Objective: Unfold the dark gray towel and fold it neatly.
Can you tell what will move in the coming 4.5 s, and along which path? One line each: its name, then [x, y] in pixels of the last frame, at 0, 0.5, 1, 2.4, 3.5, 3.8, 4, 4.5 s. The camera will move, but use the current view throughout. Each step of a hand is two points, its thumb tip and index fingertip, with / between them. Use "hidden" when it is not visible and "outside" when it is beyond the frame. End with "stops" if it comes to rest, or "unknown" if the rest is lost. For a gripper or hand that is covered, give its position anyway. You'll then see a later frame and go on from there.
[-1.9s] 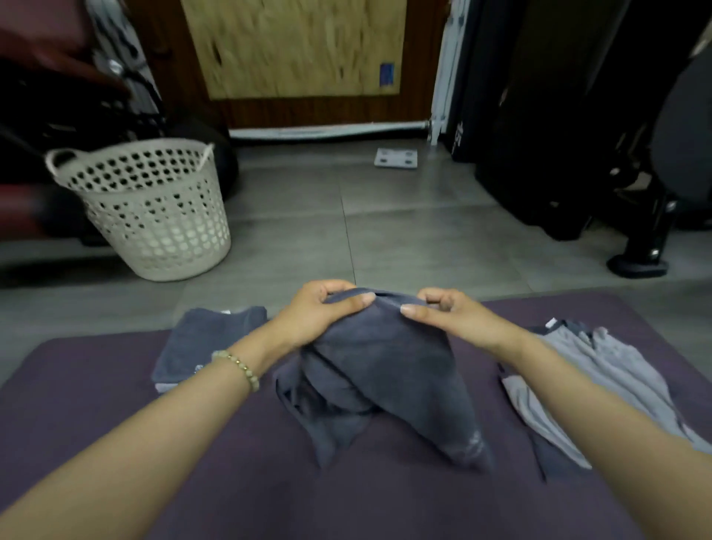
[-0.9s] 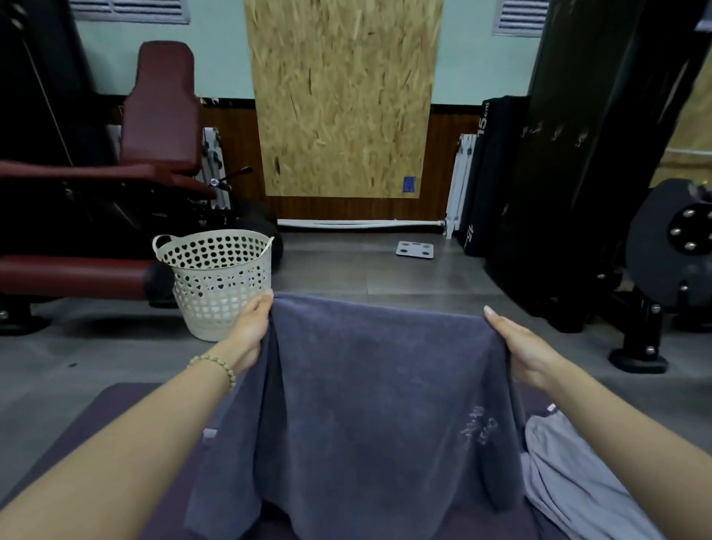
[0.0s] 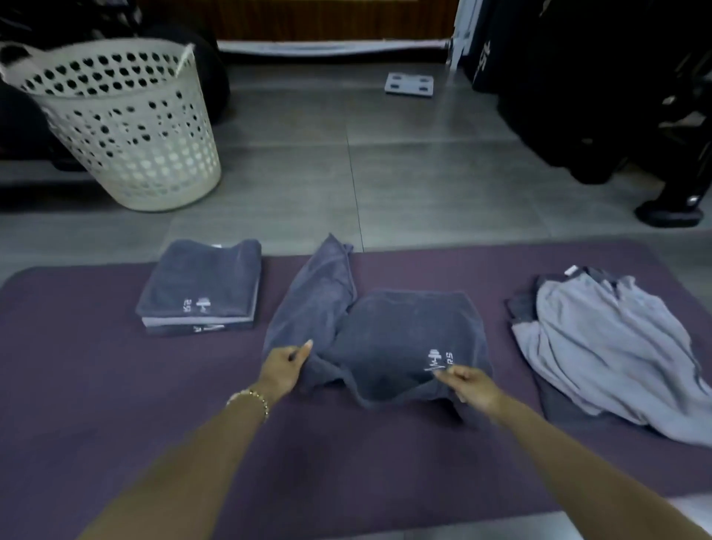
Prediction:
dark gray towel: [378, 340] [373, 380] [372, 380] [437, 343] [463, 349] [463, 349] [446, 347] [441, 363]
left hand: [309, 345]/[294, 365] [384, 332]/[379, 347] [465, 302]/[451, 289] [561, 356]/[558, 338] [367, 340]/[363, 325] [317, 341]/[297, 325] [305, 324]/[296, 331] [284, 326]/[293, 326]
right hand: [436, 374]/[456, 387] [475, 376]/[486, 375] [475, 373]/[485, 380] [635, 408]/[625, 421] [425, 339]/[433, 326] [348, 325]/[362, 313] [342, 298]/[351, 305] [313, 377]/[322, 357]

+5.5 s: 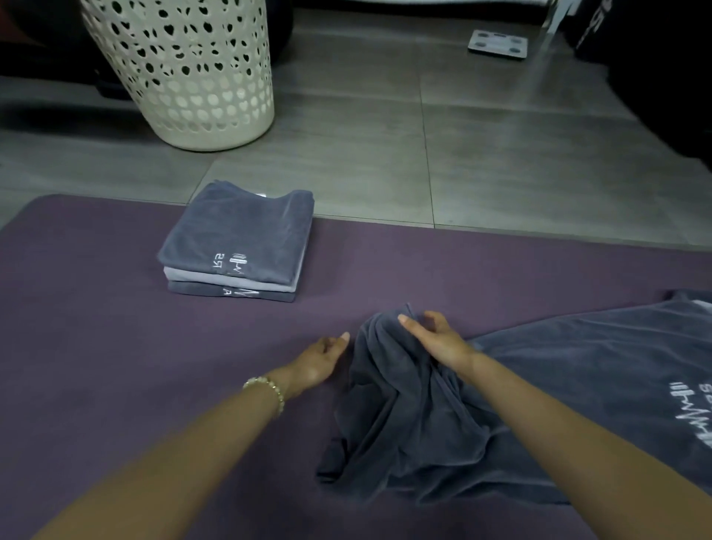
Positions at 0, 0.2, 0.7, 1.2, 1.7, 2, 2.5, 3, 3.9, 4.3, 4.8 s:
dark gray towel: [506, 412] [504, 419] [500, 417] [416, 377] [338, 360] [357, 363] [356, 354] [354, 385] [364, 398] [360, 391] [349, 365]
left hand: [350, 333]/[346, 345] [376, 327]/[388, 354] [378, 335]/[370, 328] [289, 245]/[310, 264] [204, 289]/[221, 300] [218, 338]/[223, 351] [179, 309]/[199, 336] [172, 368]/[185, 377] [178, 375]/[189, 386] [167, 377]/[186, 388] [162, 417]/[173, 418]
right hand: [399, 315]/[416, 315] [385, 322]/[389, 330] [391, 327]/[395, 334] [312, 144]/[309, 153] [221, 207]/[225, 216] [239, 238]/[256, 221] [272, 200]/[282, 212] [231, 268]/[256, 259] [249, 303]/[281, 282] [212, 282]/[235, 296] [212, 225]/[226, 232]

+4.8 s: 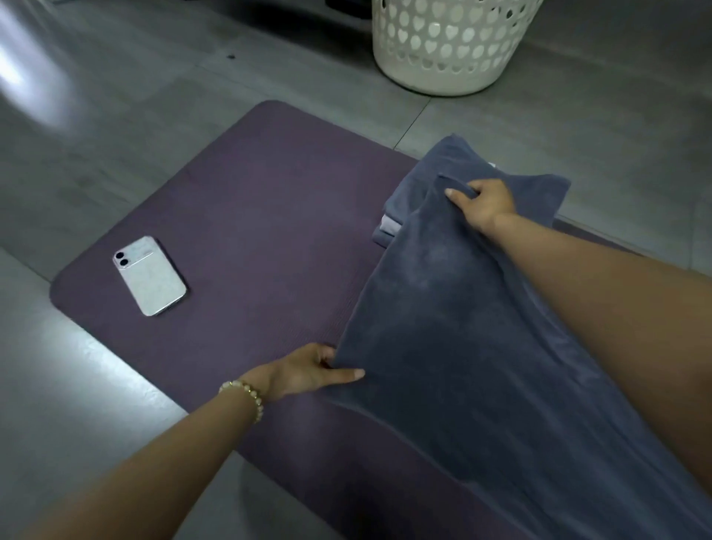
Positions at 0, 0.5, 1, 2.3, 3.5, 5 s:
dark gray towel: [495, 379] [519, 406] outside outside outside outside
left hand: [362, 374]/[362, 375] [367, 383]/[364, 386] outside outside outside outside
right hand: [449, 189]/[470, 204] [462, 259]/[474, 232] outside outside outside outside

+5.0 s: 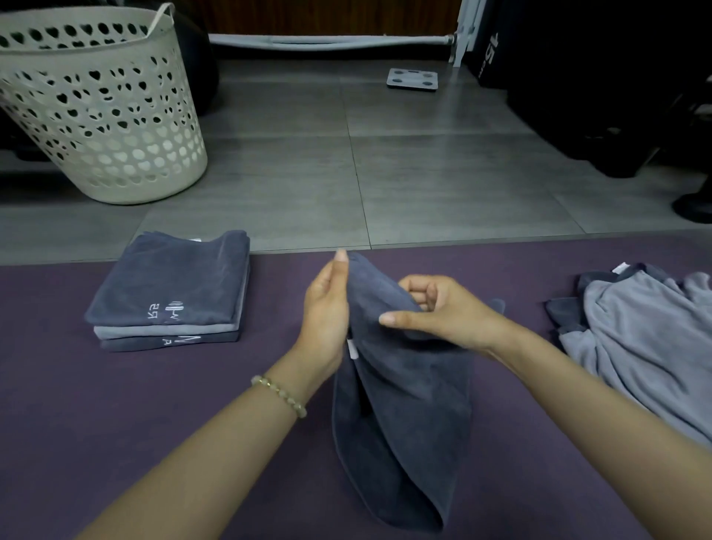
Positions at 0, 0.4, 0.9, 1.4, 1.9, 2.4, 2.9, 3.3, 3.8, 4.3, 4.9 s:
dark gray towel: [400, 395] [376, 400] [376, 409] [378, 404] [378, 393] [375, 382] [387, 371] [394, 387] [385, 383] [386, 404] [383, 391]
left hand: [344, 250]/[371, 268] [285, 274]/[277, 308] [369, 337]/[381, 353] [386, 329]/[375, 351] [363, 300]/[356, 296] [352, 296]/[360, 309] [380, 304]/[390, 316] [400, 330]/[403, 333] [400, 304]/[406, 311] [328, 378]/[318, 366] [354, 325]/[357, 342]
right hand: [382, 323]/[390, 314] [431, 347]/[448, 351] [392, 343]/[392, 350] [385, 341]/[385, 345] [411, 294]/[411, 305] [397, 277]/[396, 291] [408, 316]/[402, 321] [417, 352]/[411, 353] [423, 349]/[414, 346] [469, 386]/[474, 382] [445, 392]/[447, 391]

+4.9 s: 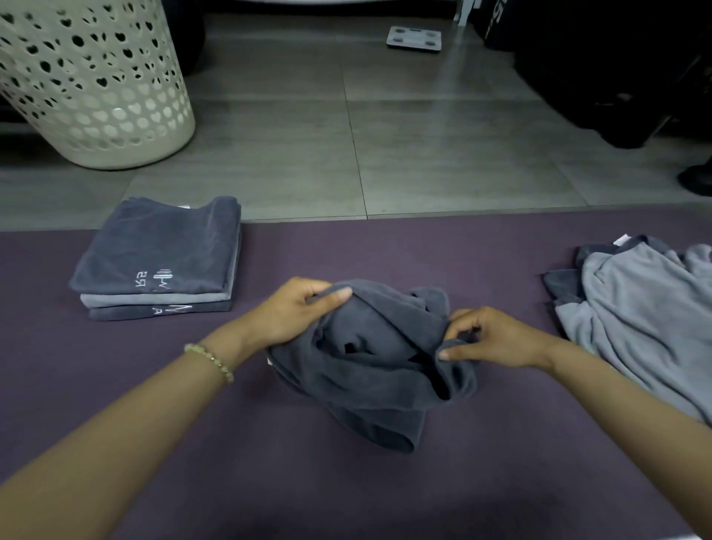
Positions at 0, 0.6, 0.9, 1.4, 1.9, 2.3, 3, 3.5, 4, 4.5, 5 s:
dark gray towel: [376, 359] [369, 374] [379, 371] [382, 369] [386, 369] [387, 373] [392, 403] [382, 398] [402, 369] [407, 373] [410, 370]
left hand: [348, 291]/[351, 309] [392, 292]/[405, 275] [399, 300]/[406, 311] [399, 291]/[412, 301] [396, 293]/[391, 305] [385, 299]/[396, 282] [357, 358]/[355, 338] [378, 355]/[376, 369] [393, 282]/[401, 311] [416, 294]/[433, 303] [434, 268]/[446, 304]
right hand: [439, 360]/[441, 358] [413, 339]/[413, 338] [432, 326]/[429, 330] [429, 298]/[425, 300] [465, 333]/[456, 337] [454, 311]/[436, 311] [455, 395]/[447, 392] [397, 340]/[397, 340] [468, 302]/[448, 308] [476, 307]/[451, 315] [439, 308]/[429, 300]

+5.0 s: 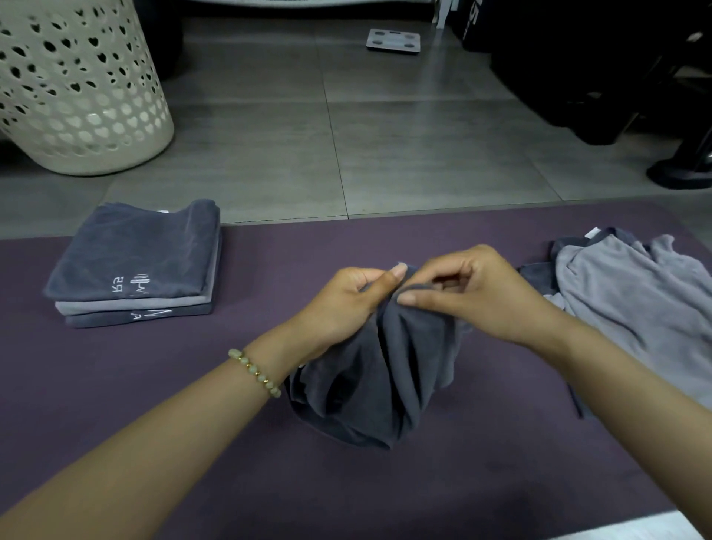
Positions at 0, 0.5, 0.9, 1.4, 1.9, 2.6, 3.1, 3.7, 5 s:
dark gray towel: [378, 362] [378, 363] [382, 207] [422, 64] [385, 227] [391, 228] [379, 327] [377, 330] [381, 297]
left hand: [401, 263]/[414, 298] [411, 280]/[427, 304] outside/[243, 51] outside [230, 5]/[234, 48] [271, 185]/[267, 210] [279, 331]/[274, 325] [299, 302]/[297, 308] [281, 243]/[284, 239]
right hand: [400, 300]/[393, 294] [407, 295]/[414, 289] [567, 43]/[578, 39] outside [607, 24]/[598, 58] [534, 216]/[528, 236] [492, 349]/[495, 360] [458, 339]/[468, 345] [481, 259]/[479, 258]

